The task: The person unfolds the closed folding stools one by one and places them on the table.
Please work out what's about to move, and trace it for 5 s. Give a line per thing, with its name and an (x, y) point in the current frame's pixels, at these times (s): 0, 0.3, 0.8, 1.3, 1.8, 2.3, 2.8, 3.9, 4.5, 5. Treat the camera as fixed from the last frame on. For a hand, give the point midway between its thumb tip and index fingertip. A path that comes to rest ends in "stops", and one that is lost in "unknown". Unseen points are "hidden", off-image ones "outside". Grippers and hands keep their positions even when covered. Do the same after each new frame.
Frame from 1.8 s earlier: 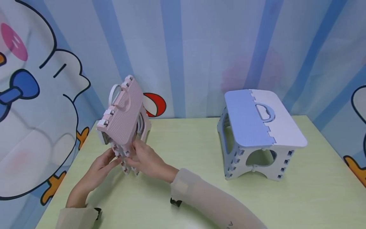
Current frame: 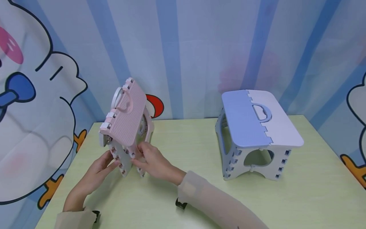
pink and white folding stool: (128, 126) (129, 126) (130, 127) (131, 127) (133, 127) (134, 127) (136, 127) (137, 129) stops
right hand: (137, 153) (139, 153) (141, 153) (143, 152) (146, 152) (148, 152) (150, 152) (155, 151) (157, 151) (159, 151)

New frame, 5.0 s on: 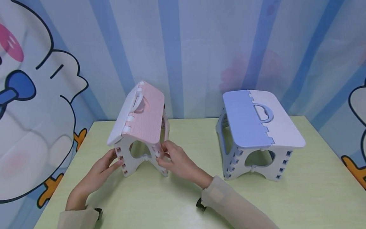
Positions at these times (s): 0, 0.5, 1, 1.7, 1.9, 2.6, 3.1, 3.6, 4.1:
left hand: (128, 149) (128, 150) (128, 150) (128, 151) (128, 151) (130, 152) (121, 146) (112, 128) (123, 120)
right hand: (160, 151) (161, 151) (162, 152) (164, 152) (164, 152) (164, 153) (167, 148) (172, 126) (164, 113)

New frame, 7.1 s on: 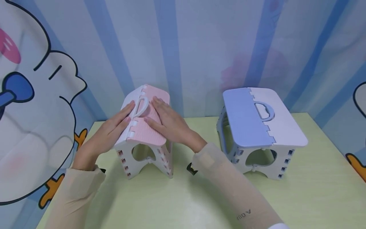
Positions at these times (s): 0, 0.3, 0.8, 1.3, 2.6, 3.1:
left hand: (136, 112) (137, 113) (137, 113) (138, 114) (142, 117) (142, 117)

